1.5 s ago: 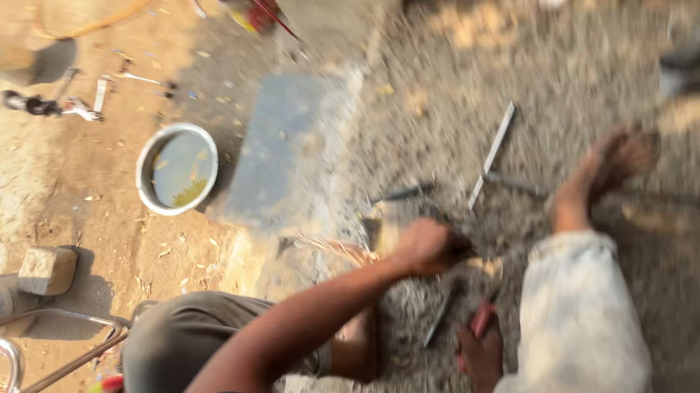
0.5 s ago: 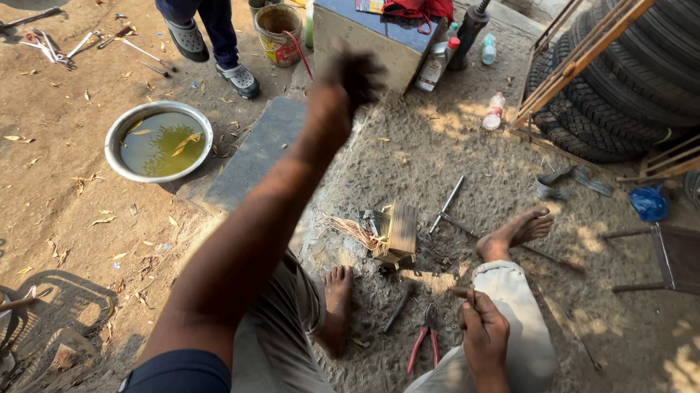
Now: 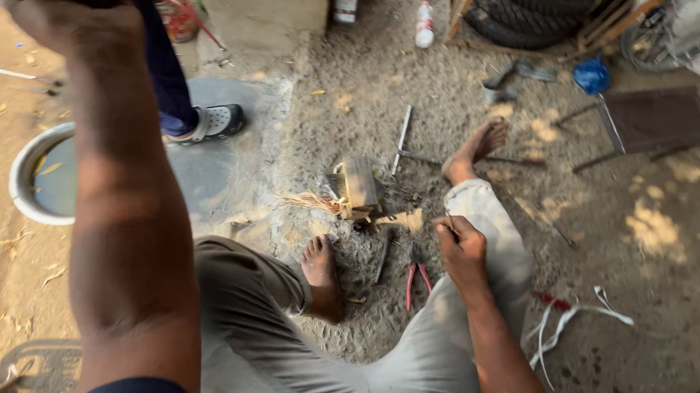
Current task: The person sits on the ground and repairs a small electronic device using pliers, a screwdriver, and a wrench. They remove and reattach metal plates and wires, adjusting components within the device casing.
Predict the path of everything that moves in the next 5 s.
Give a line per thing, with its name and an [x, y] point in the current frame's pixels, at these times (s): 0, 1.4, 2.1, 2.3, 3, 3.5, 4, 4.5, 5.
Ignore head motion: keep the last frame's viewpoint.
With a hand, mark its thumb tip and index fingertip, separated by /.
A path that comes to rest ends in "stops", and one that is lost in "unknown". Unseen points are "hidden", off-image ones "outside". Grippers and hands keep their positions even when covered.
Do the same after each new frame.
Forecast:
laminated transformer with copper wires: [354, 188] [354, 188] [354, 188] [354, 188] [360, 171] [356, 167] [356, 168] [355, 169] [355, 158]
left hand: outside [343, 154]/[345, 177] [332, 167]/[337, 179] [361, 166]/[367, 176] [334, 184]/[344, 181] [338, 200]/[337, 190] [334, 196]/[339, 195] [337, 195]/[329, 197] [400, 178]/[403, 175]
right hand: [440, 228]/[435, 224] [582, 235]/[572, 239] [584, 153]/[588, 157] [539, 222]/[543, 219] [419, 208]/[421, 201] [396, 212]/[403, 197] [372, 201]/[365, 179] [373, 200]/[364, 178] [413, 223]/[422, 222]

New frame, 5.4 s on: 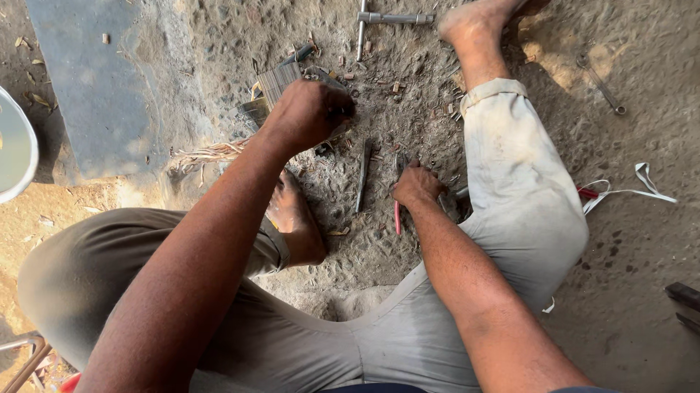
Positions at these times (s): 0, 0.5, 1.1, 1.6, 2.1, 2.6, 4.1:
red-handled pliers: [399, 200] [404, 187] [408, 144] [389, 143] [377, 151] [369, 151] [358, 151]
left hand: [346, 114]/[352, 112] [358, 116]/[364, 116] [355, 127]/[354, 130] [349, 123]/[345, 128] [337, 120]/[338, 125] [326, 123]/[331, 127] [326, 122]/[321, 126]
right hand: [399, 194]/[418, 169] [389, 172]/[413, 153] [387, 152]/[390, 136] [371, 159]/[374, 145] [362, 165]/[367, 154] [352, 168]/[357, 157] [344, 168]/[346, 161]

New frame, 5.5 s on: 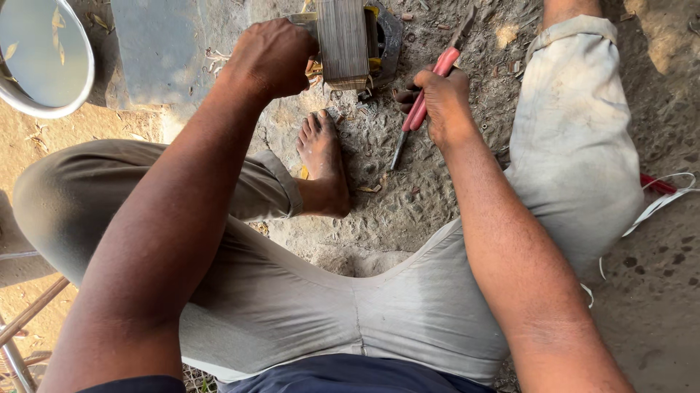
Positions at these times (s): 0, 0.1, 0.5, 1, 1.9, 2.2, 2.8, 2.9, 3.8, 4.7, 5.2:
red-handled pliers: [440, 71] [442, 67] [396, 138] [375, 164] stops
small thin brass-colored strip: hidden hidden hidden [409, 18] [406, 71] [417, 104] [397, 99] [395, 100] [394, 104] [394, 91] [393, 98]
left hand: [289, 66]/[307, 58] [284, 60]/[300, 58] [254, 48]/[278, 45] [376, 41]/[395, 29] [383, 89]/[394, 91] [401, 105]/[405, 111] [387, 119]/[379, 108] [389, 118]/[379, 106] [391, 123]/[382, 123] [393, 120]/[376, 117] [394, 124]/[382, 117]
right hand: [421, 79]/[422, 73] [419, 80]/[423, 74] [385, 146]/[397, 148] [469, 129]/[485, 126] [439, 93]/[439, 85] [436, 86]/[435, 74] [408, 97]/[410, 88] [405, 96]/[409, 86] [403, 98]/[409, 92] [403, 98]/[402, 80] [400, 99]/[399, 83]

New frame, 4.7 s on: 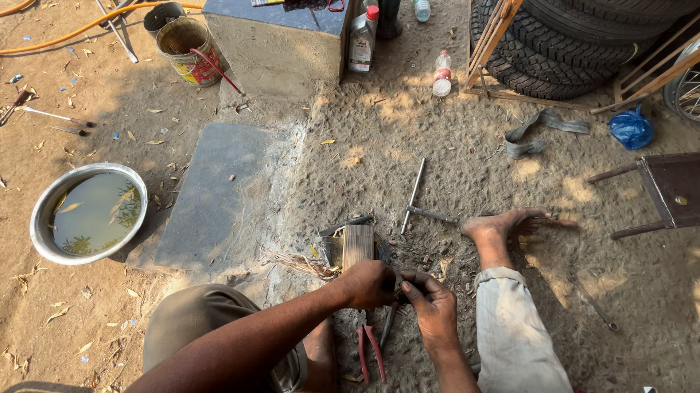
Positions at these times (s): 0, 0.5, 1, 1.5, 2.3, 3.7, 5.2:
left hand: [398, 302]/[385, 298] [398, 305]/[389, 299] [397, 295]/[390, 298] [396, 296]/[393, 295] [396, 286]/[394, 281] [404, 281]/[394, 274] [382, 277]/[378, 277]
right hand: [405, 287]/[404, 277] [404, 288]/[402, 278] [416, 284]/[414, 278] [418, 287]/[416, 285] [419, 275]/[415, 280] [417, 278]/[415, 280] [422, 282]/[423, 275]

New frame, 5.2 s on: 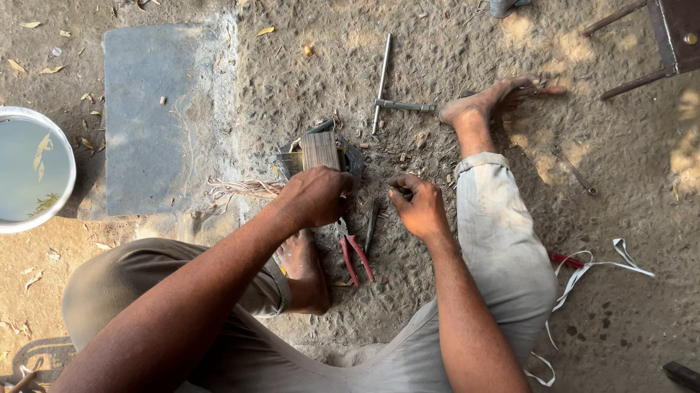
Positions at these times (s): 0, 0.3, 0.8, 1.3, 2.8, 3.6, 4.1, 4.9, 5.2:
left hand: [346, 197]/[343, 197] [332, 151]/[320, 155] [325, 136]/[318, 129] [321, 155]/[308, 136] [312, 199]/[300, 196] [299, 157]/[286, 141] [316, 148]/[310, 126] [321, 187]/[318, 160] [325, 195]/[326, 168]
right hand: [391, 192]/[392, 183] [391, 194]/[394, 185] [380, 203]/[383, 200] [375, 204]/[378, 201] [363, 212]/[369, 208] [372, 206]/[375, 204] [377, 215]/[379, 214] [549, 231]/[554, 225] [478, 298]/[490, 290]

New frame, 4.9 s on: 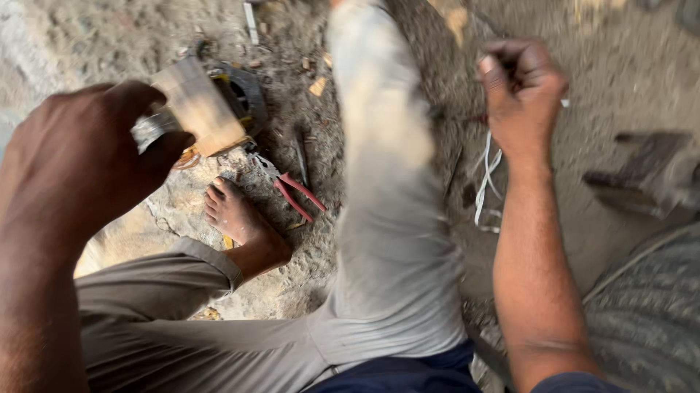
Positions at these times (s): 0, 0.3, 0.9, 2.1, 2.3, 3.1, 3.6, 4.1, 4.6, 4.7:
laminated transformer with copper wires: [197, 109] [197, 109] [197, 109] [218, 110] [218, 104] [219, 102] [219, 107] [208, 125] stops
silver ring wrench: hidden [401, 50] [402, 60] [366, 34] [242, 21] outside [186, 4] [184, 21] [192, 29] [191, 31]
left hand: [176, 145]/[149, 109] [196, 149]/[177, 111] [206, 143]/[200, 119] [192, 142]/[161, 118] [214, 138]/[138, 77] [229, 105]/[157, 65] [225, 97]/[166, 76] [204, 95]/[170, 87] [203, 89]/[172, 81] [207, 88]/[174, 78]
right hand: [479, 73]/[482, 62] [429, 168]/[439, 154] [402, 100]/[412, 91] [312, 41]/[315, 33] [225, 30]/[231, 29] [183, 7]/[198, 19] [183, 25]/[208, 36] [169, 13]/[189, 33] outside/[186, 27] outside/[184, 28]

